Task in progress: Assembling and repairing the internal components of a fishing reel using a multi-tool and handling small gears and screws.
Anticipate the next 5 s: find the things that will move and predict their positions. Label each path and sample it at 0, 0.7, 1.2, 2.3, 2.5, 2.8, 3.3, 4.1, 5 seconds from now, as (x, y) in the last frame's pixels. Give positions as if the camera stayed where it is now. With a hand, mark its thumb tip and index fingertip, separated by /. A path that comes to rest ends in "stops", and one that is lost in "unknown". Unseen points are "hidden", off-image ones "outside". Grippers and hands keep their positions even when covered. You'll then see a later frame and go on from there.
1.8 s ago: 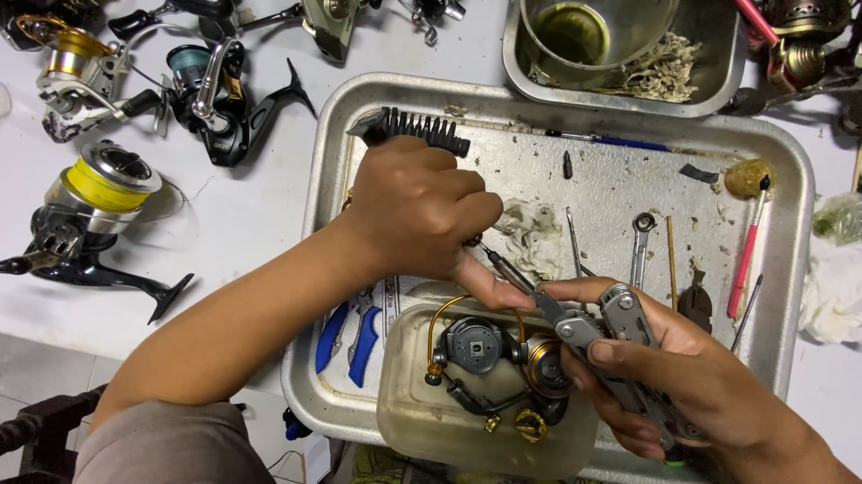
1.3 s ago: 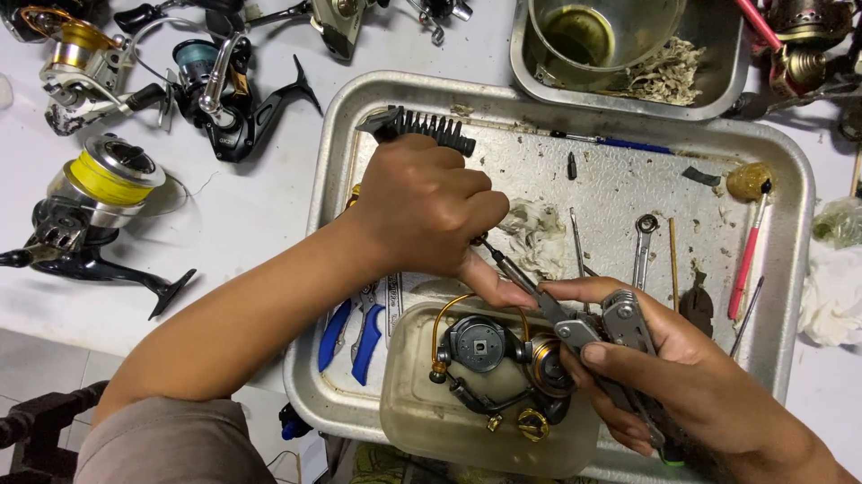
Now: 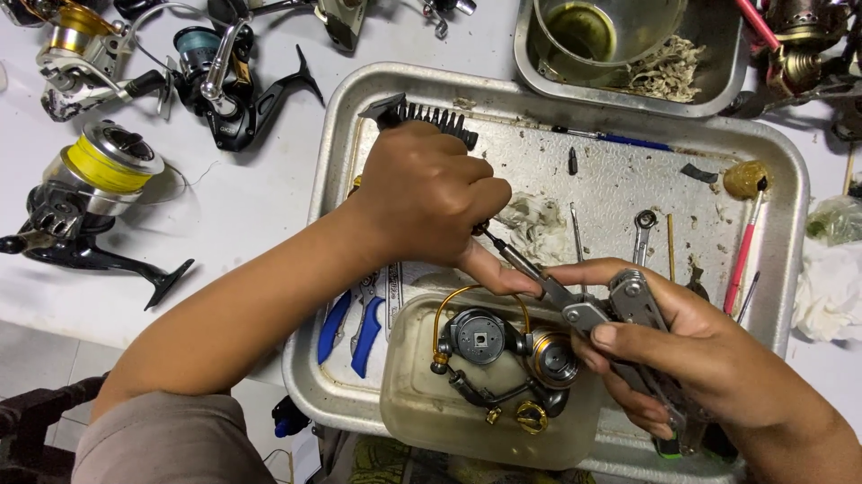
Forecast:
black and gold reel body: (478, 226) (480, 211) (482, 212) (479, 208) (478, 208) (478, 209) stops
left hand: (533, 306)/(454, 219) (536, 296)/(459, 208) (538, 295)/(457, 209) (533, 292)/(451, 205) (532, 293)/(452, 205) (532, 293)/(454, 207) (535, 283)/(449, 206) (535, 286)/(454, 207) (531, 292)/(447, 211)
right hand: (599, 334)/(551, 273) (614, 328)/(564, 276) (596, 330)/(551, 279) (617, 310)/(556, 271) (606, 315)/(555, 273) (606, 316)/(557, 271) (601, 313)/(548, 269) (588, 326)/(547, 271) (604, 320)/(550, 271)

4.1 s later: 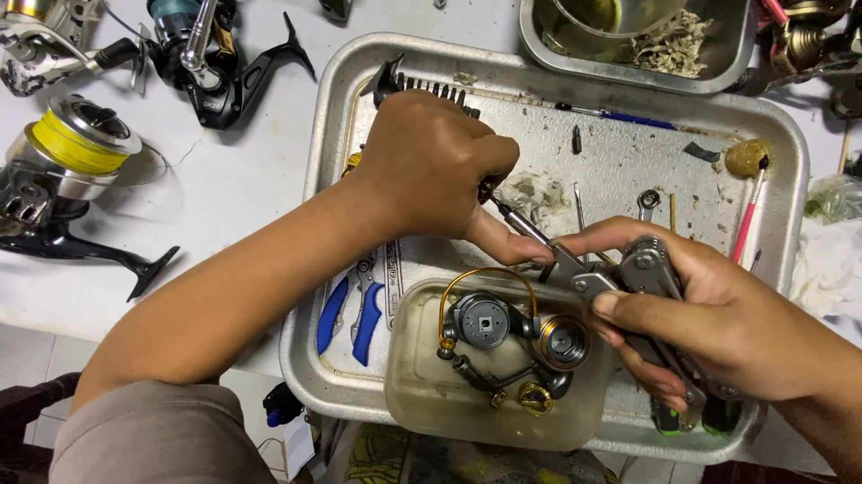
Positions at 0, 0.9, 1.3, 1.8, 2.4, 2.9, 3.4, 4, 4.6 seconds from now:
silver multi-tool with screwdriver bit: (636, 302) (637, 306) (646, 295) (650, 285) (646, 299) (636, 302) stops
left hand: (544, 267)/(459, 186) (541, 274)/(453, 189) (532, 274)/(451, 192) (534, 271)/(449, 191) (534, 277)/(450, 194) (530, 280)/(449, 193) (534, 276)/(449, 192) (541, 277)/(447, 195) (541, 278)/(450, 194)
right hand: (603, 307)/(558, 251) (619, 300)/(560, 252) (627, 292)/(564, 247) (630, 278)/(564, 241) (613, 290)/(560, 249) (607, 297)/(553, 251) (611, 290)/(555, 250) (614, 291)/(559, 255) (601, 294)/(548, 257)

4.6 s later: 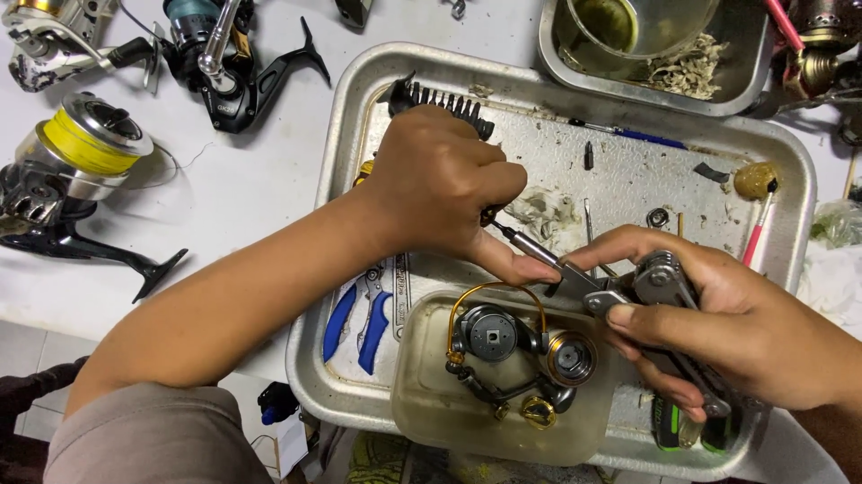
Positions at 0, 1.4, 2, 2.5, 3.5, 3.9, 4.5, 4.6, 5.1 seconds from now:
left hand: (554, 296)/(467, 209) (541, 292)/(465, 205) (540, 298)/(466, 204) stops
right hand: (616, 316)/(562, 275) (615, 324)/(562, 273) (615, 325)/(566, 276) (614, 326)/(565, 277) (622, 324)/(568, 278) (610, 328)/(559, 283) (602, 328)/(556, 283) stops

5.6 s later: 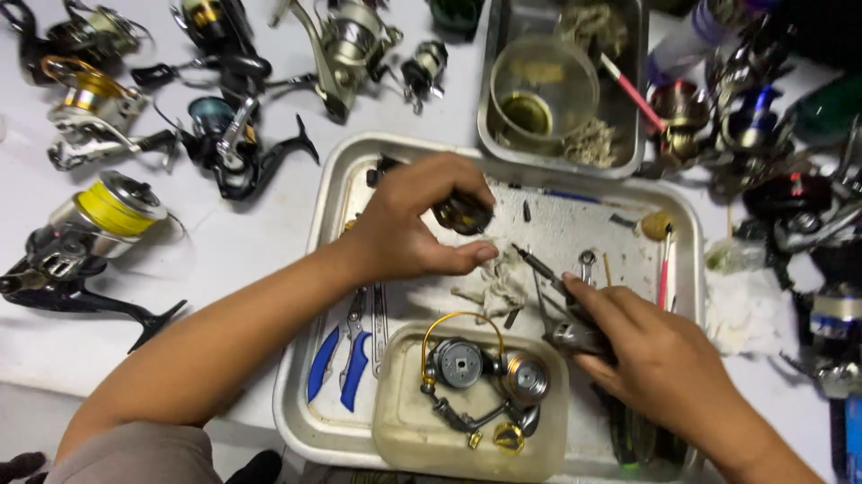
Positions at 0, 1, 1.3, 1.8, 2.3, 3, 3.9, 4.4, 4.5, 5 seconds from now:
silver multi-tool with screwdriver bit: (576, 323) (554, 318) (553, 317) (562, 313) (570, 322) stops
black and gold reel body: (461, 211) (453, 216) (452, 216) (452, 200) (439, 149) (434, 203) (495, 260) (484, 221) (484, 213) (470, 173)
red-handled cleaning brush: (633, 94) (633, 94) (633, 94) (633, 94) (633, 94) (633, 94) (633, 94) (633, 94) (633, 94) (641, 69)
left hand: (495, 249)/(488, 207) (493, 231)/(489, 219) (492, 232)/(488, 220) (483, 207)/(486, 202) (408, 121)/(448, 136) (382, 164)/(438, 194) (499, 273)/(527, 249) (492, 250)/(508, 210) (486, 233)/(504, 195) (477, 202)/(486, 153)
right hand: (577, 360)/(570, 278) (550, 354)/(542, 288) (552, 352)/(540, 288) (584, 341)/(587, 293) (722, 301)/(701, 293) (628, 252)/(619, 209) (529, 279)/(530, 259) (648, 211)/(652, 197) (672, 142)/(675, 122) (639, 76)/(646, 90)

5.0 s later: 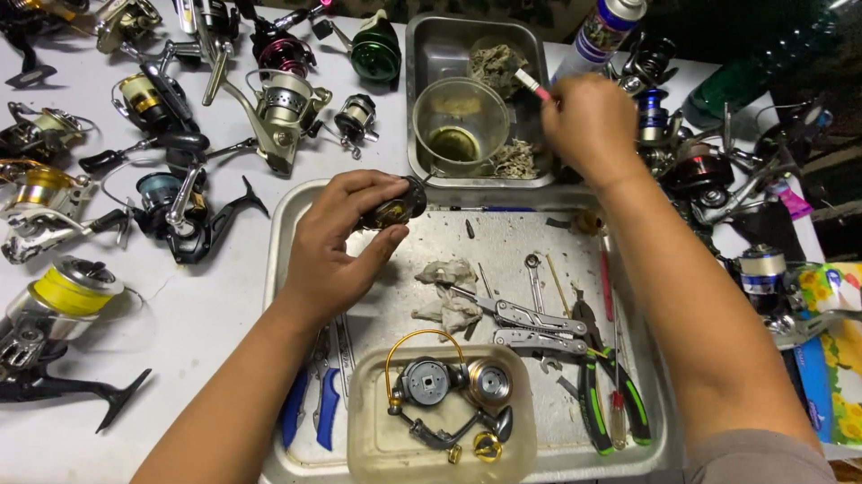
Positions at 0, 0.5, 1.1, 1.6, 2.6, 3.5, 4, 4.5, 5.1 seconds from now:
black and gold reel body: (393, 206) (414, 223) (414, 224) (414, 225) (419, 242) (405, 227) (406, 231) stops
red-handled cleaning brush: (544, 93) (509, 196) (490, 224) (490, 235) (611, 187) (490, 111) (525, 114) (520, 235) (504, 256)
left hand: (404, 229)/(404, 186) (418, 245)/(422, 202) (417, 245)/(422, 201) (424, 250)/(422, 200) (427, 261)/(435, 221) (412, 240)/(417, 206) (416, 248)/(419, 209) (420, 253)/(415, 222) (421, 253)/(417, 217)
right hand: (544, 99)/(554, 110) (515, 203)/(518, 192) (509, 222)/(500, 218) (502, 235)/(490, 222) (623, 204)/(635, 185) (485, 120)/(481, 113) (527, 116)/(531, 104) (525, 233)/(540, 233) (502, 255)/(512, 249)

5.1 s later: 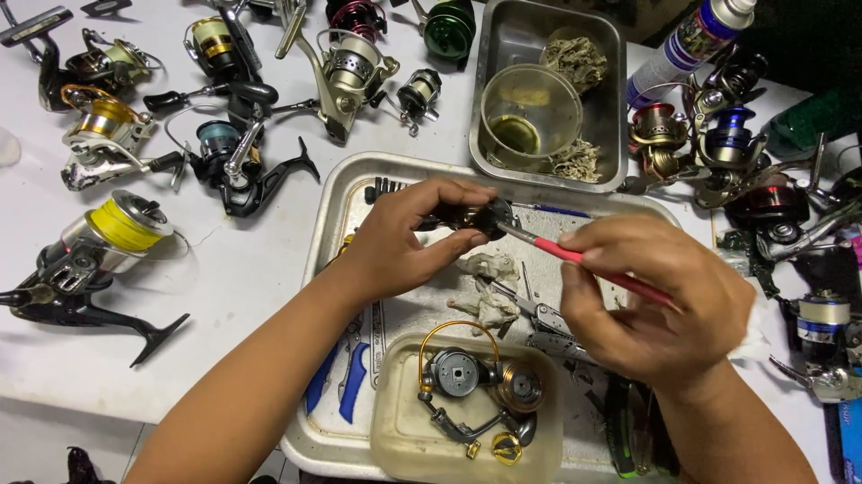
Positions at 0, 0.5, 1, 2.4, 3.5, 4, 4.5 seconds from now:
black and gold reel body: (474, 218) (474, 216) (477, 219) (469, 205) (467, 220) (502, 245) (505, 239)
red-handled cleaning brush: (582, 259) (595, 259) (589, 256) (617, 138) (504, 137) stops
left hand: (481, 242)/(483, 205) (480, 241)/(478, 208) (482, 243)/(479, 207) (463, 203)/(472, 180) (472, 236)/(485, 201) (485, 254)/(508, 232) (483, 256)/(506, 217)
right hand: (576, 258)/(592, 253) (583, 258)/(619, 257) (578, 258)/(611, 254) (626, 139)/(621, 137) (503, 249)/(500, 189) (501, 266)/(518, 224) (502, 265)/(522, 228)

